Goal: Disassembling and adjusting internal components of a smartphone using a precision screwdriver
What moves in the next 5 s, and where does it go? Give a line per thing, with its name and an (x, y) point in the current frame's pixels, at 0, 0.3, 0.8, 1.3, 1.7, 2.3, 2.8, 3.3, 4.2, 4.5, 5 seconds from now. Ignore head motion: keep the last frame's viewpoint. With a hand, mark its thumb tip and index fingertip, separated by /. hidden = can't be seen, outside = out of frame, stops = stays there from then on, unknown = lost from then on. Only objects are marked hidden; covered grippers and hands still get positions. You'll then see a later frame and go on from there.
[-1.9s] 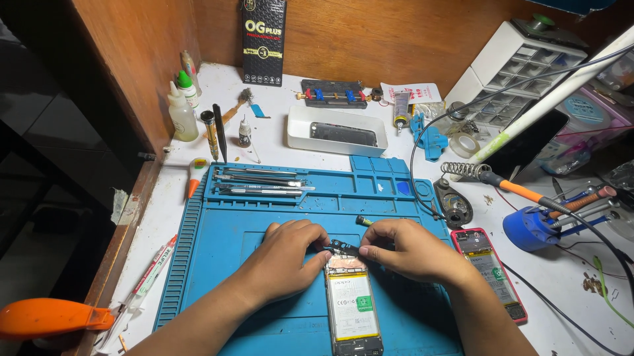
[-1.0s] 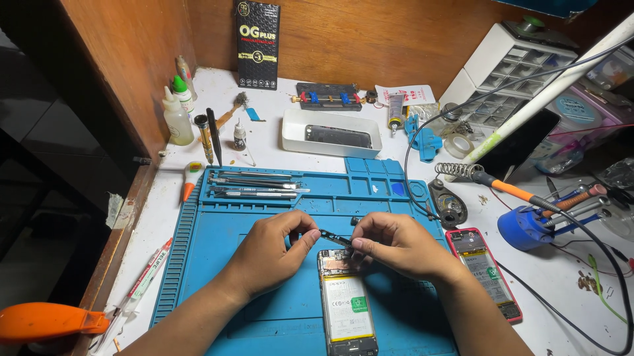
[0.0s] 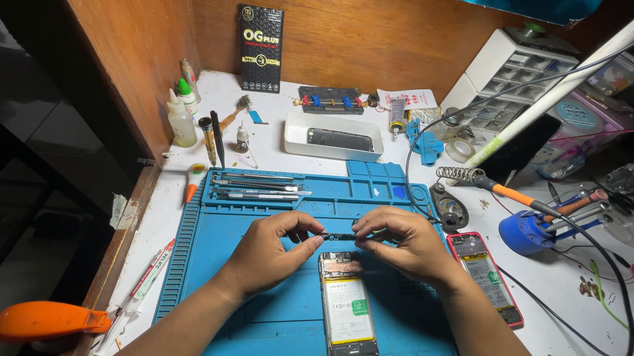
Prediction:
small black phone bracket: (340, 236) (330, 234) (334, 233) (338, 236) (378, 209) (378, 173) (358, 140) hidden hidden hidden hidden
left hand: (316, 238)/(323, 231) (310, 228)/(316, 219) (321, 241)/(321, 230) (322, 244)/(323, 236) (296, 156)/(285, 147) (287, 148)/(281, 146) (281, 148)/(281, 149) (278, 153)/(278, 154) (302, 231)/(296, 205) (289, 237)/(293, 226) (315, 264)/(319, 264)
right hand: (361, 242)/(356, 235) (354, 244)/(349, 231) (357, 241)/(350, 236) (360, 245)/(356, 241) (396, 220)/(392, 216) (392, 184)/(391, 175) (374, 148)/(374, 138) (386, 152)/(381, 140) (397, 237)/(389, 224) (403, 242)/(392, 229) (379, 257)/(373, 245)

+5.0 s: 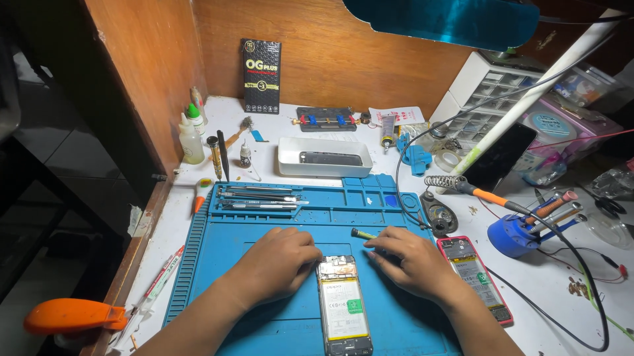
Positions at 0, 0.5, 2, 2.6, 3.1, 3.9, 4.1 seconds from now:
green precision screwdriver: (369, 236) (370, 235) (370, 230) (346, 237) (340, 234) (389, 208) (390, 218)
left hand: (312, 265)/(316, 266) (316, 267)/(312, 265) (312, 268)/(319, 260) (319, 273)/(320, 258) (318, 272)/(317, 261) (316, 277)/(324, 271) (316, 281)/(321, 274)
right hand: (371, 257)/(365, 248) (371, 257)/(365, 249) (388, 241)/(376, 226) (350, 248)/(355, 235) (345, 249)/(348, 236) (391, 219)/(387, 194) (396, 233)/(394, 211)

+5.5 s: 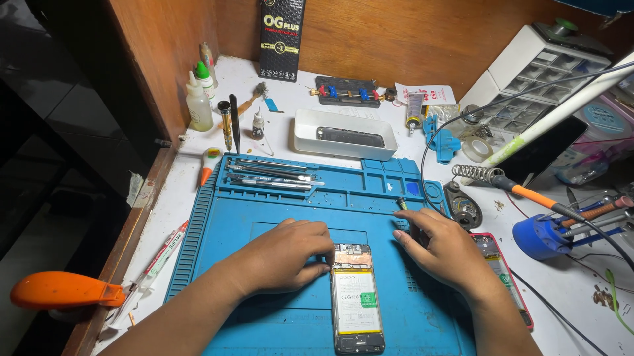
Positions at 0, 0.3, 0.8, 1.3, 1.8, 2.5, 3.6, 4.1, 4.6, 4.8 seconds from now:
right hand: (398, 237)/(394, 215) (398, 237)/(392, 216) (396, 237)/(392, 217) (377, 260)/(369, 256) (361, 270)/(357, 269) (360, 271)/(362, 269) (367, 271)/(364, 272) (365, 268)/(371, 268) (384, 260)/(385, 261) (380, 264)/(374, 262)

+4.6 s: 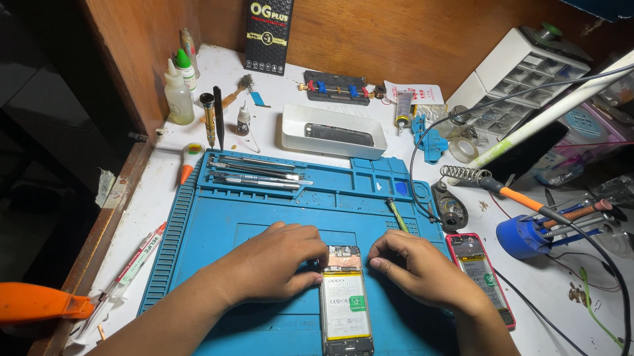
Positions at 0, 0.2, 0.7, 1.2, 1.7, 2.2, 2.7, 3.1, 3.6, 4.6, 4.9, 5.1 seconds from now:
opened smartphone with exposed battery and copper shield: (346, 302) (346, 302) (346, 302) (346, 302) (346, 302) (344, 292) (346, 293) (350, 291) stops
left hand: (319, 283)/(318, 271) (321, 282)/(320, 270) (324, 280)/(331, 252) (331, 289)/(331, 249) (328, 271)/(326, 243) (334, 311)/(327, 248) (337, 310)/(331, 244) (341, 302)/(338, 244) (340, 297)/(342, 243) (343, 271)/(339, 262) stops
right hand: (373, 263)/(374, 264) (369, 268)/(363, 265) (366, 265)/(361, 253) (361, 292)/(358, 249) (397, 228)/(397, 214) (369, 328)/(356, 238) (367, 330)/(359, 246) (367, 315)/(365, 246) (369, 273)/(370, 249) (374, 269)/(372, 251) stops

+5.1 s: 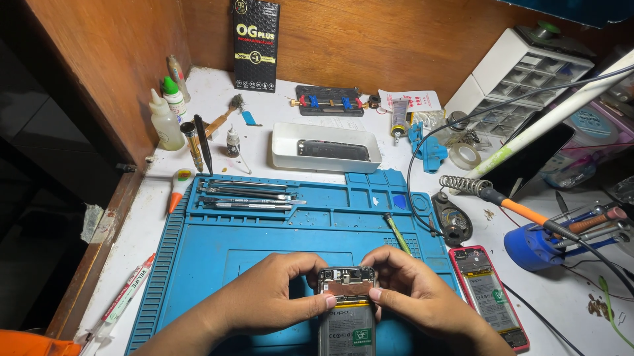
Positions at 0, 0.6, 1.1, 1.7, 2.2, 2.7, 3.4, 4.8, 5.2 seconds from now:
green precision screwdriver: (398, 235) (398, 235) (398, 235) (414, 222) (398, 220) (376, 219) (377, 217) (410, 218) (416, 219)
left hand: (332, 300)/(331, 291) (334, 304)/(331, 293) (332, 299)/(331, 290) (333, 296)/(333, 288) (333, 296)/(335, 285) (336, 297)/(336, 285) (347, 315)/(334, 275) (348, 318)/(339, 273) (347, 316)/(340, 271)
right hand: (370, 291)/(362, 271) (369, 290)/(361, 272) (408, 248)/(424, 227) (414, 236)/(407, 218) (390, 242)/(394, 204) (376, 232)/(368, 209) (375, 237)/(375, 218) (393, 238)/(393, 221) (396, 236)/(410, 205)

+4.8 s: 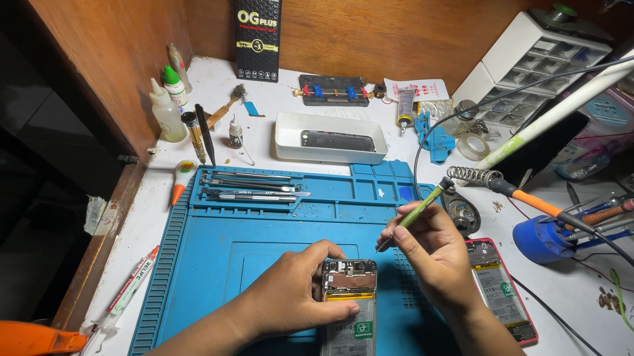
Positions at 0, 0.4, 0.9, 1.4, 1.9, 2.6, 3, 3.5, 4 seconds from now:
green precision screwdriver: (417, 212) (423, 212) (423, 220) (400, 252) (408, 253) (409, 255) (411, 256) (411, 256) (401, 255)
left hand: (353, 312)/(344, 267) (352, 310)/(345, 265) (346, 296)/(349, 274) (329, 282)/(353, 265) (327, 278)/(340, 281) (328, 281)/(338, 285) stops
right hand: (399, 232)/(399, 214) (403, 229)/(416, 198) (408, 231)/(406, 207) (381, 274)/(370, 260) (385, 278)/(371, 270) (385, 276)/(372, 268) (385, 278)/(373, 270) (385, 279)/(372, 271) (379, 287)/(370, 268)

